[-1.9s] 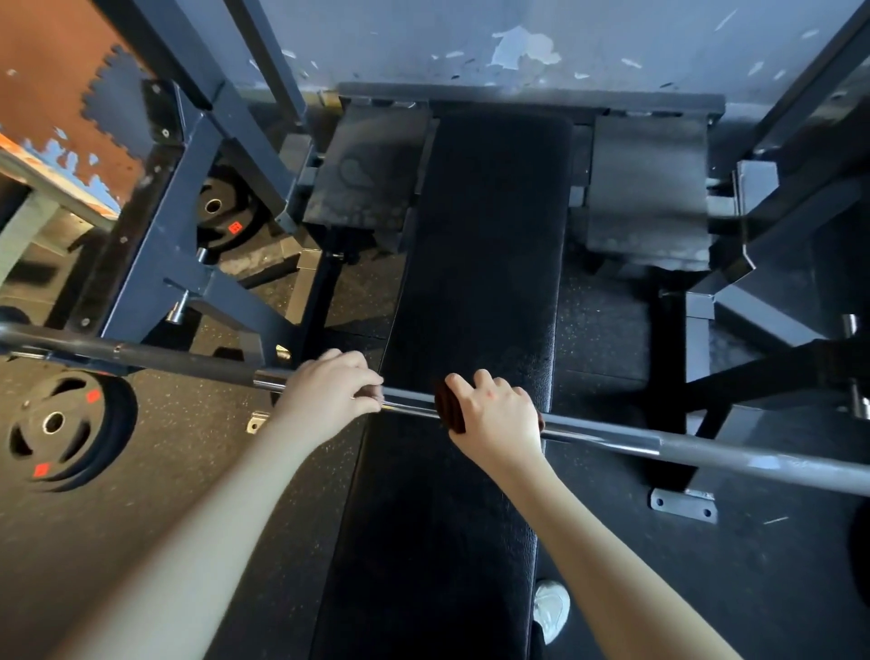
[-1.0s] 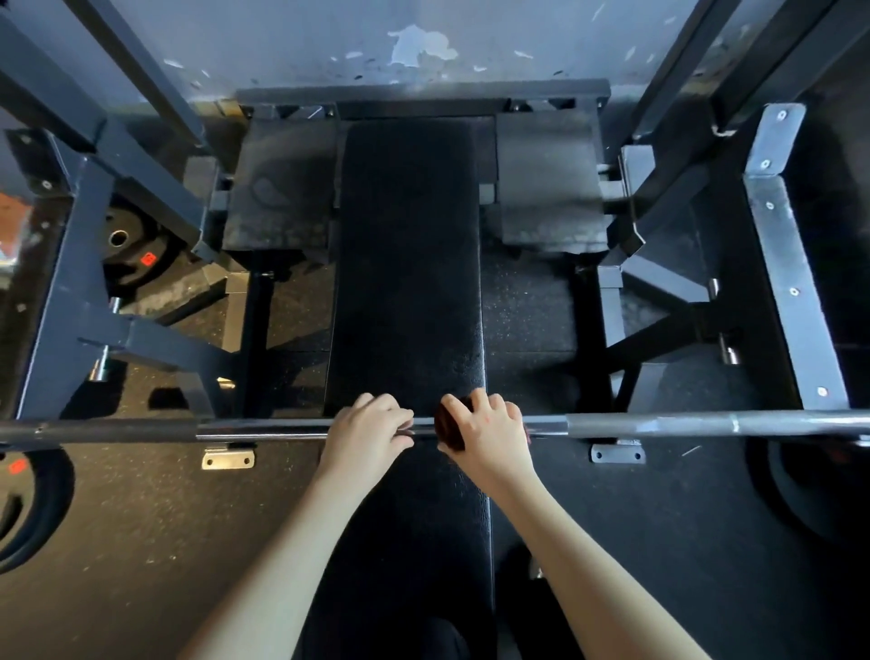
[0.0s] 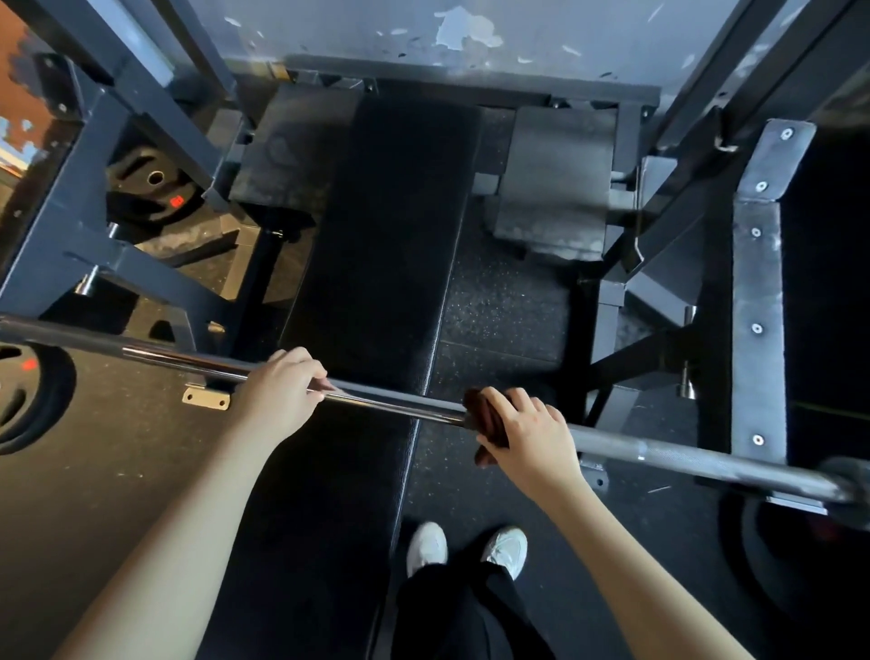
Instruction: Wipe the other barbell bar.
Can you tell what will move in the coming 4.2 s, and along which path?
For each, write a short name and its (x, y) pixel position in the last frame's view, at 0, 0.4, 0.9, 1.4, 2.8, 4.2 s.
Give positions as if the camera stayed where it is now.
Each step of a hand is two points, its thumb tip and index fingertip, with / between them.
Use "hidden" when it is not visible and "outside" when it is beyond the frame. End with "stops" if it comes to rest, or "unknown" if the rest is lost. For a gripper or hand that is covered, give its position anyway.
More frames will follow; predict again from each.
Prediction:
dark red cloth: (491, 419) (514, 416) (567, 416) (554, 412) (539, 416) (554, 422)
steel barbell bar: (292, 381) (288, 378) (299, 383) (317, 383) (305, 383) (314, 385)
left hand: (326, 388)/(328, 375) (442, 406)/(443, 380) (440, 404)/(439, 385) (499, 424)/(490, 395) (488, 437)/(478, 415) (486, 441)/(480, 418)
right hand: (478, 442)/(488, 393) (491, 421)/(512, 395) (557, 418)/(558, 407) (537, 424)/(541, 400) (533, 373)/(538, 397) (540, 446)/(548, 426)

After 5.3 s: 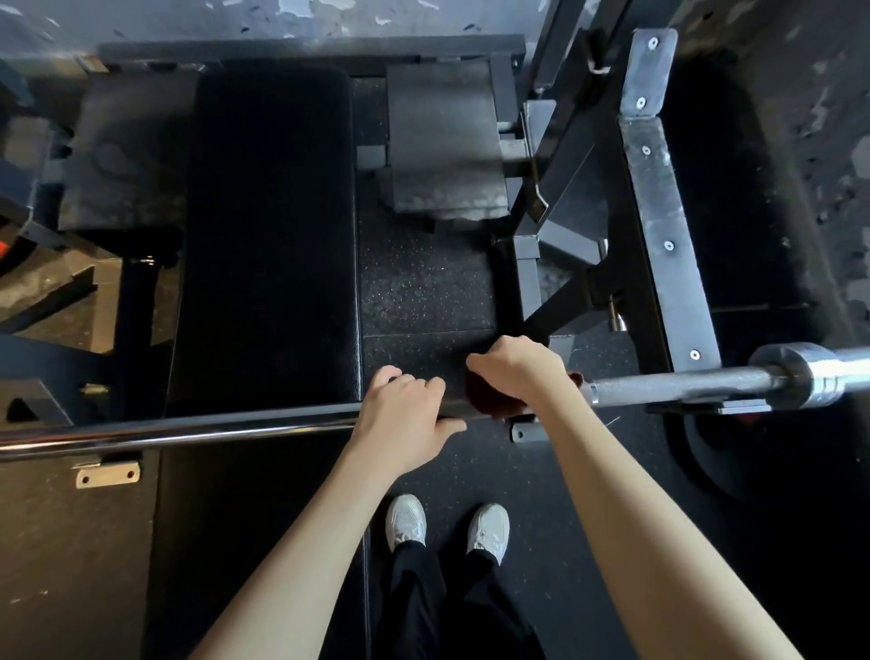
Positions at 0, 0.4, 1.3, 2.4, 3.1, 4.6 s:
dark red cloth: (500, 393) (504, 393) (508, 398) (574, 391) (547, 376) (476, 392)
steel barbell bar: (198, 430) (200, 430) (210, 433) (211, 433) (211, 432) (217, 431)
left hand: (466, 413)/(432, 396) (467, 413)/(434, 398) (451, 405)/(432, 402) (428, 435)/(422, 422) (441, 426)/(422, 424) (422, 430)/(420, 419)
right hand: (471, 349)/(486, 372) (477, 359)/(499, 379) (487, 387)/(499, 387) (563, 370)/(563, 370) (530, 370)/(546, 374) (470, 389)/(472, 384)

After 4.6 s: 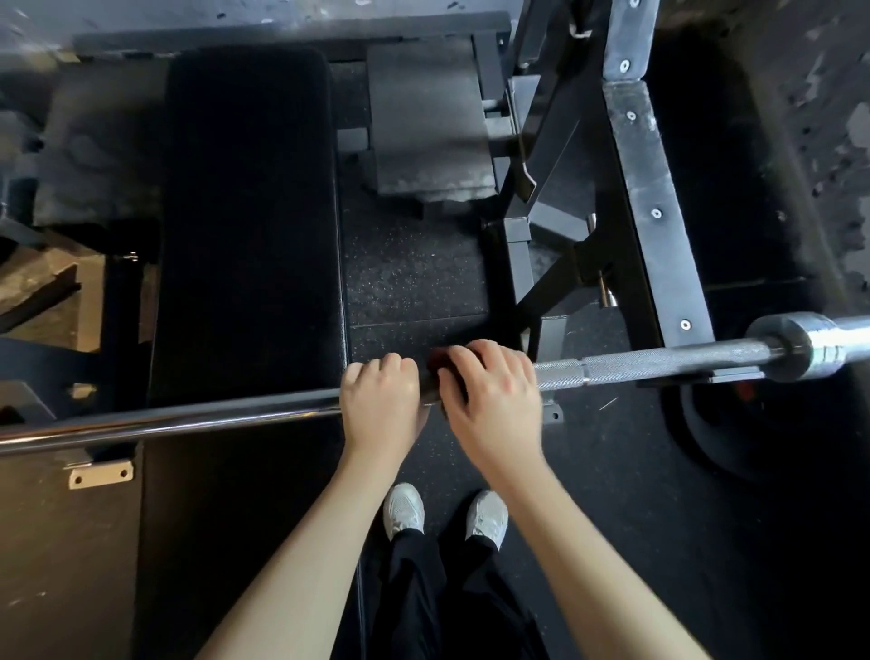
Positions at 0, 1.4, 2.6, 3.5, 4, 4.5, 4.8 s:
dark red cloth: (459, 370) (451, 365) (472, 363) (489, 363) (476, 365) (495, 354) (522, 359)
steel barbell bar: (188, 418) (177, 422) stops
left hand: (407, 413)/(404, 401) (412, 397)/(394, 394) (420, 388)/(396, 383) (424, 390)/(402, 391) (420, 389)/(400, 392) (418, 385)/(400, 387) (412, 406)/(386, 386)
right hand: (452, 367)/(456, 363) (446, 374)/(445, 362) (463, 313)/(469, 340) (485, 333)/(492, 353) (474, 350)/(482, 359) (495, 337)/(499, 356) (529, 346)/(535, 356)

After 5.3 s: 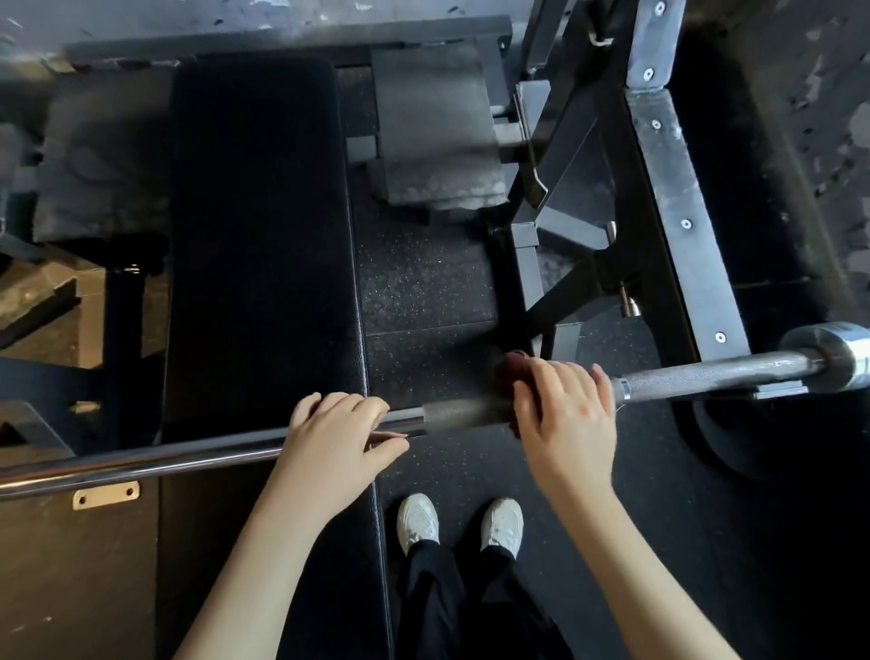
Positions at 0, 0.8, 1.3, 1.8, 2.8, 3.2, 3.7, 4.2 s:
dark red cloth: (523, 381) (513, 389) (613, 369) (599, 370) (553, 376) (494, 389) (502, 381) (509, 379)
steel barbell bar: (198, 455) (189, 458) (213, 452) (221, 452) (210, 453) (200, 454) (194, 454) (204, 450)
left hand: (409, 428)/(390, 421) (406, 424)/(397, 403) (463, 422)/(439, 415) (424, 414)/(427, 422) (439, 443)/(424, 426) (390, 405)/(396, 389) (394, 409)/(396, 387) (408, 414)/(410, 385)
right hand: (531, 379)/(532, 363) (524, 396)/(522, 372) (629, 364)/(626, 361) (608, 364)/(604, 363) (553, 376)/(550, 374) (503, 392)/(504, 377) stops

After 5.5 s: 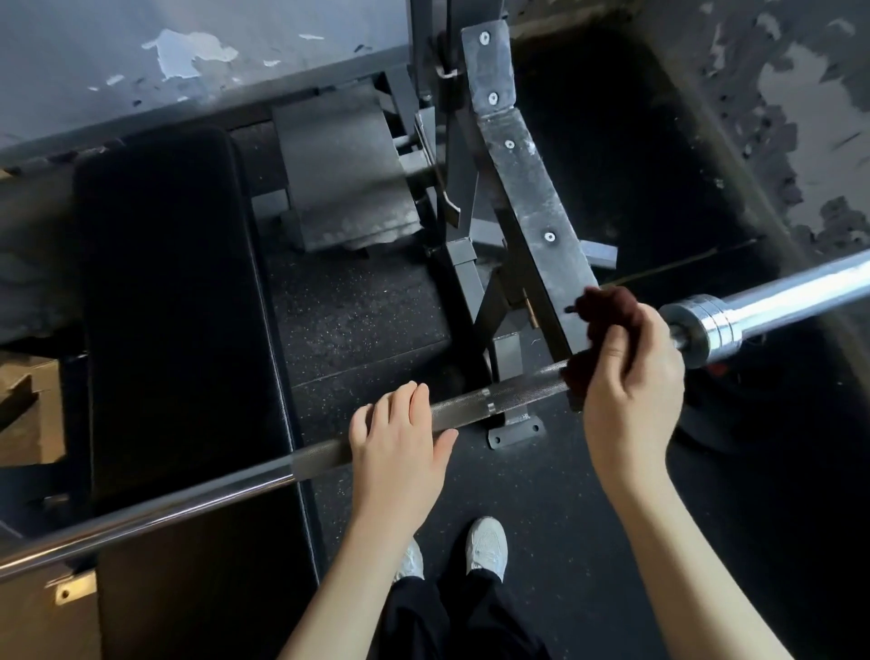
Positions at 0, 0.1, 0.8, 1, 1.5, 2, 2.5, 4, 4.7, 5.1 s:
dark red cloth: (602, 337) (610, 336) (497, 361) (530, 334) (513, 336) (486, 326) (457, 319) (526, 259) (464, 272) (474, 269)
steel barbell bar: (129, 521) (130, 517) (136, 488) (138, 483) (134, 469) (125, 452) (122, 426) (123, 376) stops
left hand: (444, 433)/(414, 396) (447, 423)/(414, 394) (426, 375)/(421, 377) (422, 365)/(418, 383) (412, 347)/(414, 365) (422, 317)/(413, 329) (404, 292)/(403, 315) (379, 278)/(383, 304) (387, 272)/(382, 301) (388, 276)/(381, 311)
right hand: (619, 327)/(607, 300) (634, 334)/(626, 293) (495, 358)/(500, 351) (513, 331)/(517, 334) (491, 354)/(502, 340) (464, 349)/(472, 322) (460, 334)/(463, 316) (526, 259)/(533, 247) (451, 296)/(453, 272) (463, 286)/(467, 273)

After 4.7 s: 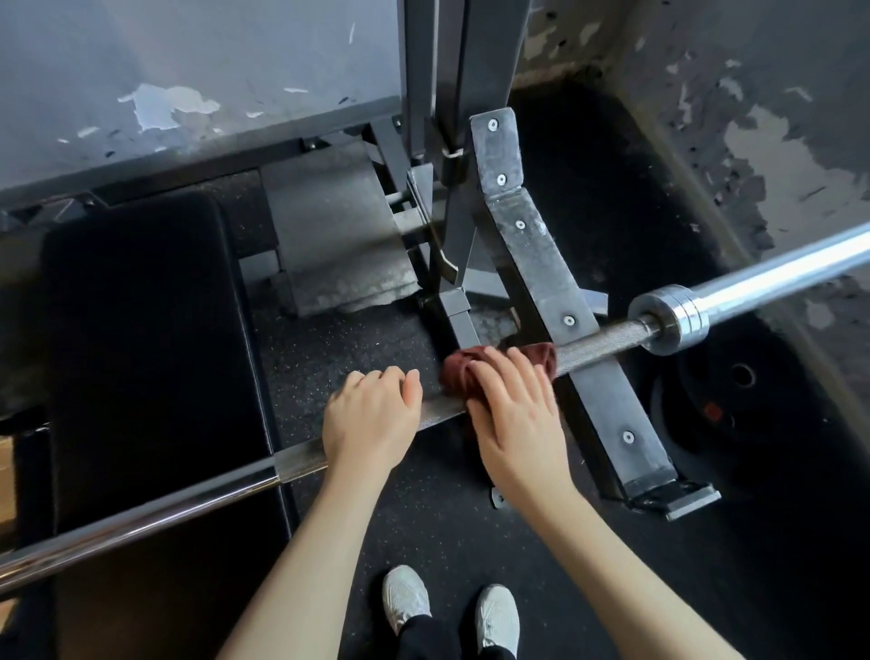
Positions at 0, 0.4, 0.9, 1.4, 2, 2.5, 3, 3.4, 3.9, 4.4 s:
dark red cloth: (489, 370) (499, 367) (534, 359) (609, 330) (660, 297) (654, 298) (674, 320) (654, 322) (694, 337) (716, 333)
steel barbell bar: (102, 535) (102, 535) (104, 537) (169, 536) (278, 478) (303, 464) (304, 496) (316, 502) (375, 479) (354, 499)
left hand: (404, 368)/(397, 394) (405, 372)/(396, 407) (412, 375)/(398, 408) (553, 342)/(515, 334) (580, 320)/(529, 309) (569, 321)/(522, 308) (606, 324)/(547, 296) (610, 331)/(553, 314) (624, 320)/(573, 301) (640, 333)/(581, 316)
right hand: (478, 398)/(477, 369) (490, 389)/(490, 368) (531, 379)/(522, 353) (622, 352)/(621, 328) (662, 312)/(650, 291) (651, 309)/(642, 299) (672, 348)/(667, 321) (643, 306)/(640, 308) (712, 345)/(693, 322) (739, 323)/(717, 313)

